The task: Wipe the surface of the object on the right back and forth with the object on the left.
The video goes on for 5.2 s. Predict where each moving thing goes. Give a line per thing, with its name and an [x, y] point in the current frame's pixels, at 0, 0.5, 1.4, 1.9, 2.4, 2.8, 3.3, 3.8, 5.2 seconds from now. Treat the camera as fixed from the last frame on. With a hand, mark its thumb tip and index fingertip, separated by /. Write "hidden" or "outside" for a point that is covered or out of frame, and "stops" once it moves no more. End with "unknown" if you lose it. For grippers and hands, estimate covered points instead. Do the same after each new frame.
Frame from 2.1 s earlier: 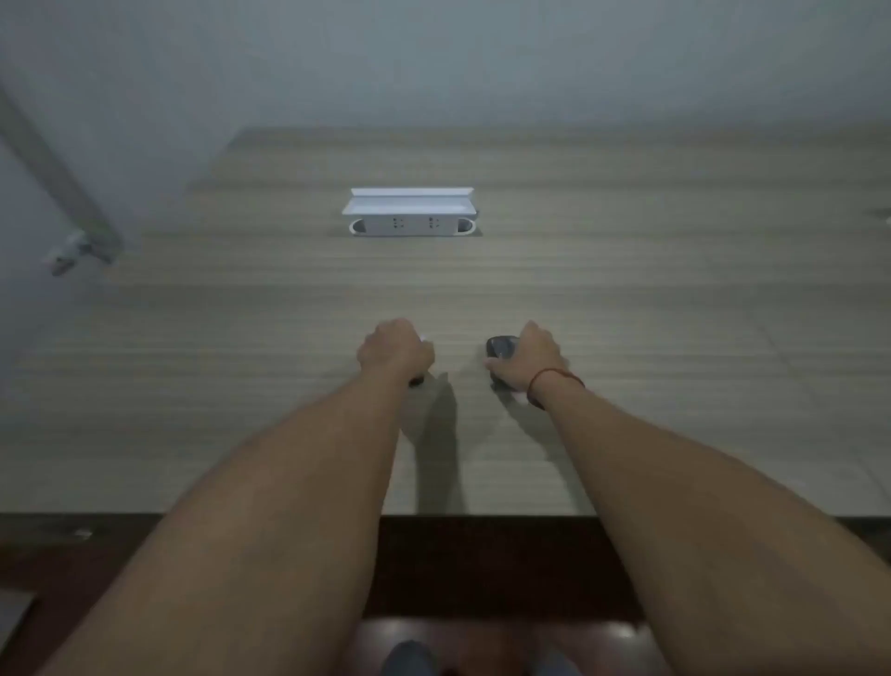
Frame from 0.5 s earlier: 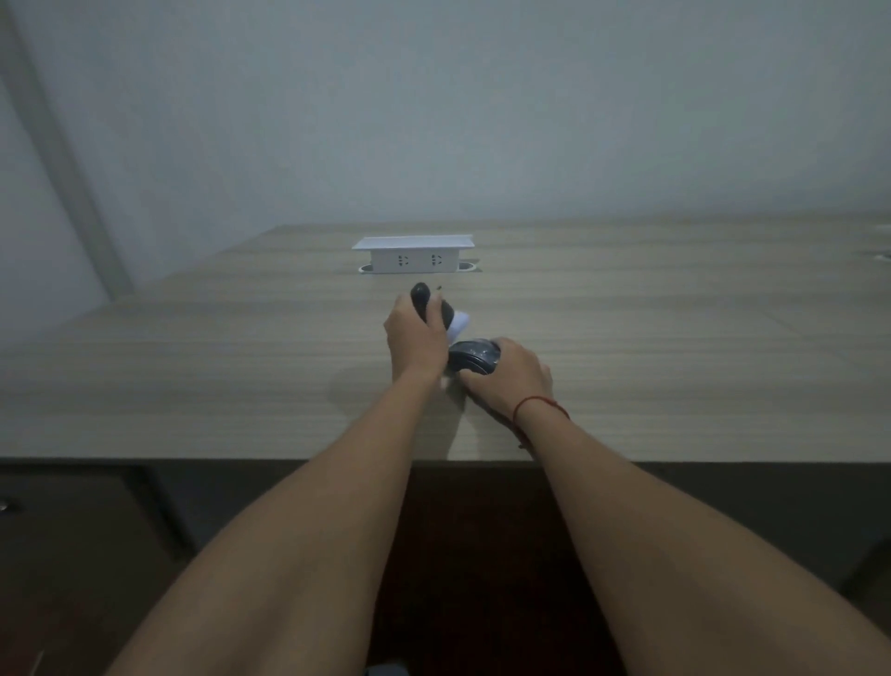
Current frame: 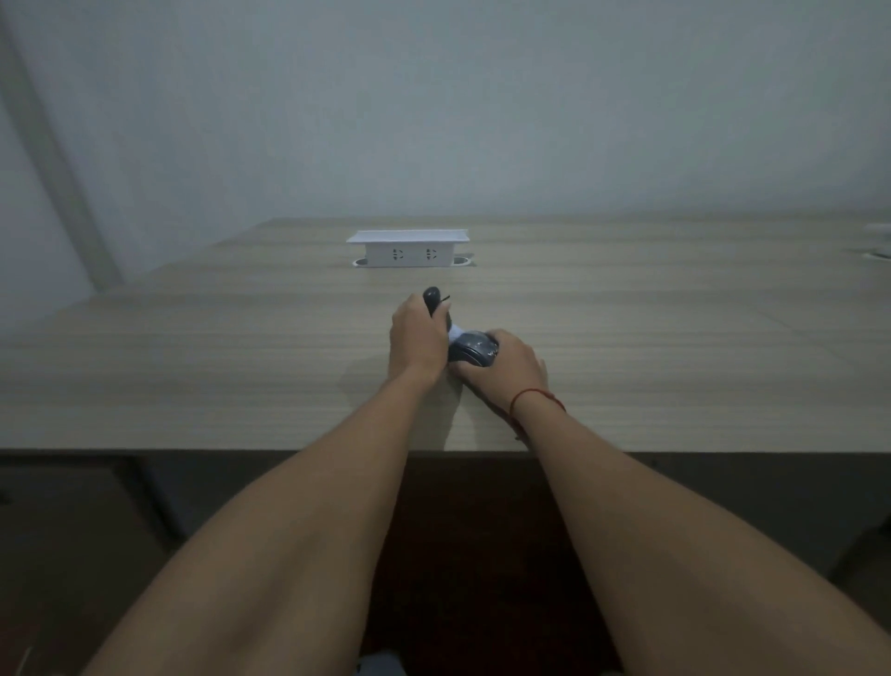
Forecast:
black-handled brush with white bristles: [441, 314] [426, 327] [442, 320] [432, 327] [462, 317] [454, 316] [435, 324] [439, 337] [452, 347]
left hand: [443, 295]/[435, 309] [426, 313]/[420, 323] [446, 301]/[436, 312] [434, 314]/[428, 325] [457, 299]/[446, 311] [455, 302]/[443, 311] [435, 311]/[424, 320] [439, 316]/[430, 329] [452, 330]/[446, 337]
right hand: [447, 367]/[472, 346] [445, 362]/[476, 340] [445, 362]/[477, 348] [445, 360]/[478, 345] [457, 358]/[484, 345] [453, 360]/[480, 346] [473, 339]/[482, 351] [470, 337]/[477, 355] [486, 334]/[490, 345]

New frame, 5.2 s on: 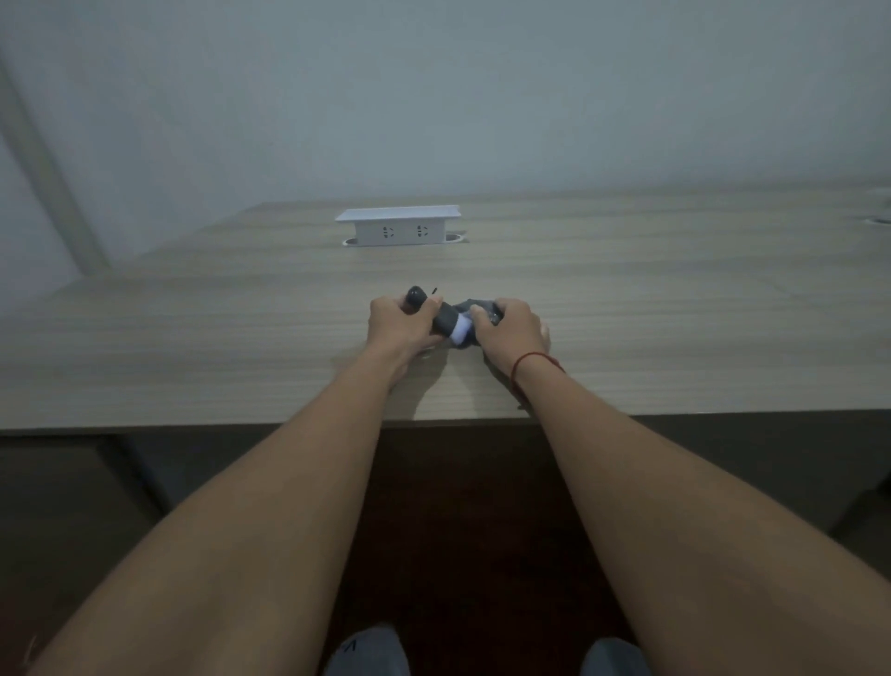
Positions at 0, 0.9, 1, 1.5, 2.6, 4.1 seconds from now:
black-handled brush with white bristles: [441, 318] [409, 304] [410, 299] [416, 301] [418, 285] [417, 296]
dark gray computer mouse: [477, 316] [461, 325] [466, 323] [458, 325] [472, 321] [463, 321]
left hand: [441, 301]/[436, 308] [401, 286]/[392, 292] [398, 278]/[397, 288] [420, 280]/[406, 292] [412, 266]/[406, 279] [416, 276]/[403, 286]
right hand: [477, 304]/[482, 316] [463, 312]/[477, 311] [439, 313]/[467, 322] [443, 343]/[462, 310] [438, 320]/[493, 308] [431, 320]/[478, 304]

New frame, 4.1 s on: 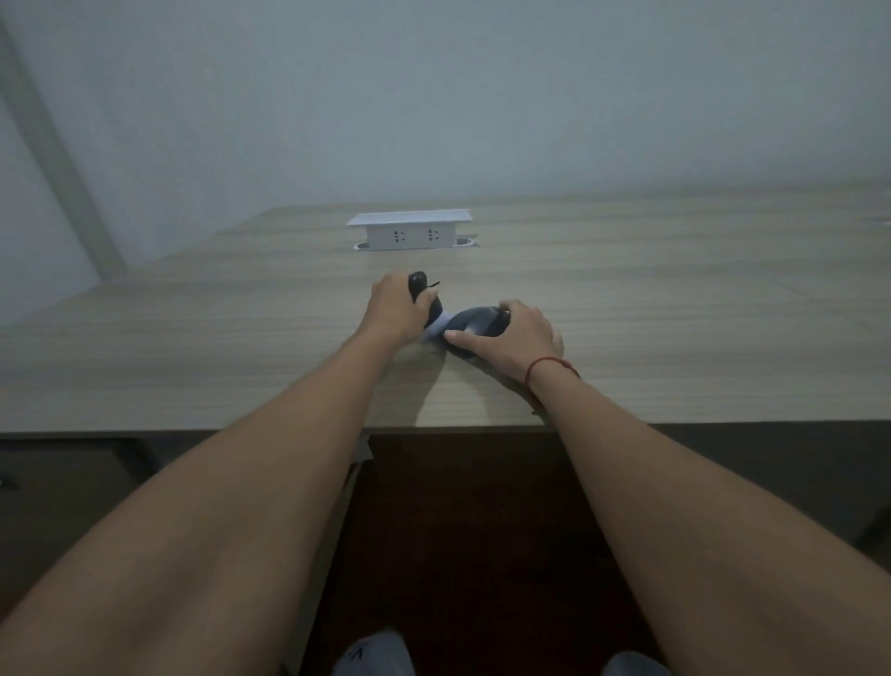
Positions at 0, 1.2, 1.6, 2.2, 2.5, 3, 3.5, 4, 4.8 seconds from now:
black-handled brush with white bristles: [430, 302] [432, 320] [458, 336] [426, 307] [431, 315] [441, 293] [441, 295] [447, 298] [446, 317]
left hand: [429, 282]/[416, 293] [432, 303]/[429, 317] [460, 316]/[458, 327] [423, 291]/[415, 296] [432, 300]/[428, 305] [436, 269]/[428, 283] [441, 272]/[433, 285] [452, 274]/[444, 284] [438, 290]/[432, 307]
right hand: [444, 327]/[491, 310] [469, 340]/[486, 315] [477, 336]/[481, 326] [473, 335]/[482, 323] [461, 325]/[484, 316] [458, 344]/[492, 314] [455, 348]/[493, 306] [451, 346]/[494, 306] [473, 324]/[493, 304]

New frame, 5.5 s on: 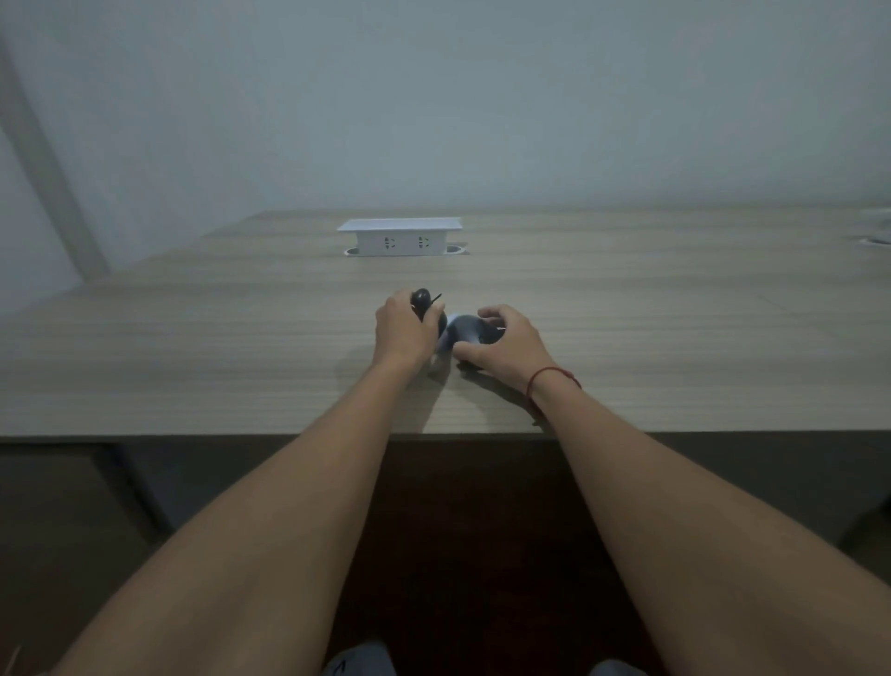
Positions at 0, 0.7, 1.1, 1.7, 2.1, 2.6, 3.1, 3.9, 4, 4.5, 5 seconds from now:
black-handled brush with white bristles: [434, 315] [424, 321] [431, 312] [435, 305] [426, 321] [445, 285] [445, 287] [466, 286] [457, 296] [473, 291] [448, 303]
left hand: [438, 300]/[428, 306] [432, 300]/[422, 310] [442, 296]/[425, 307] [438, 291]/[429, 298] [432, 301]/[422, 312] [445, 268]/[435, 288] [454, 284]/[445, 294] [467, 270]/[455, 283] [462, 280]/[446, 290] [475, 271]/[458, 281] [449, 291]/[436, 305]
right hand: [454, 349]/[479, 313] [453, 362]/[481, 320] [481, 368]/[482, 323] [470, 331]/[503, 356] [500, 316]/[497, 335] [443, 349]/[475, 328] [442, 338]/[504, 296] [454, 342]/[487, 325] [452, 343]/[486, 329] [446, 340]/[485, 331] [451, 337]/[486, 316]

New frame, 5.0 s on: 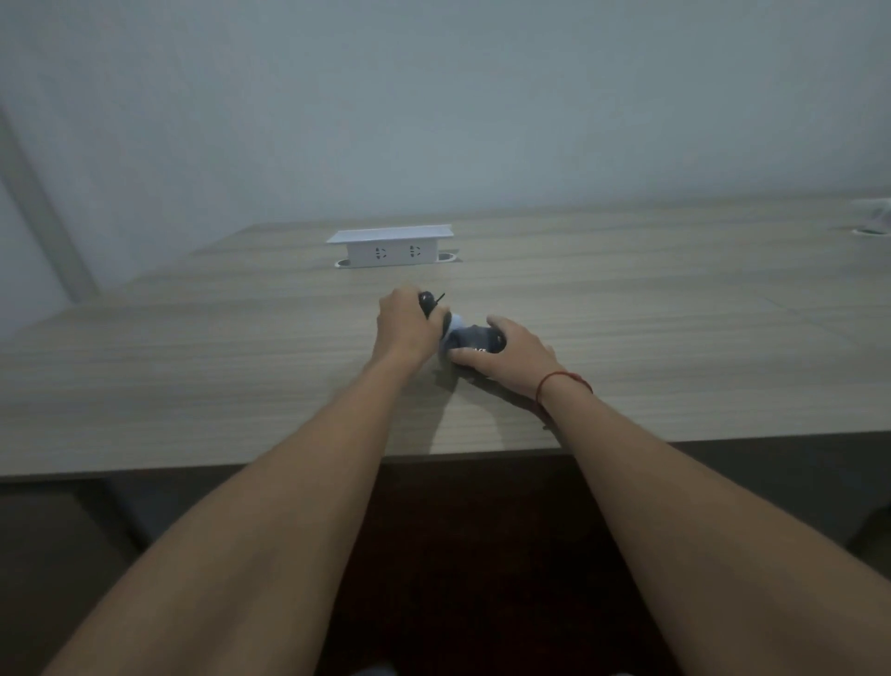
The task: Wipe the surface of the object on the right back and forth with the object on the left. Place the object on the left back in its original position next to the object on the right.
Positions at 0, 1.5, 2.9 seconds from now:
black-handled brush with white bristles: [441, 315] [419, 338] [418, 318]
dark gray computer mouse: [475, 342] [473, 348] [489, 315]
left hand: [442, 303]/[429, 317] [413, 335]/[397, 355] [436, 329]/[381, 307]
right hand: [445, 350]/[481, 326] [480, 326]/[475, 329] [472, 341]/[507, 321]

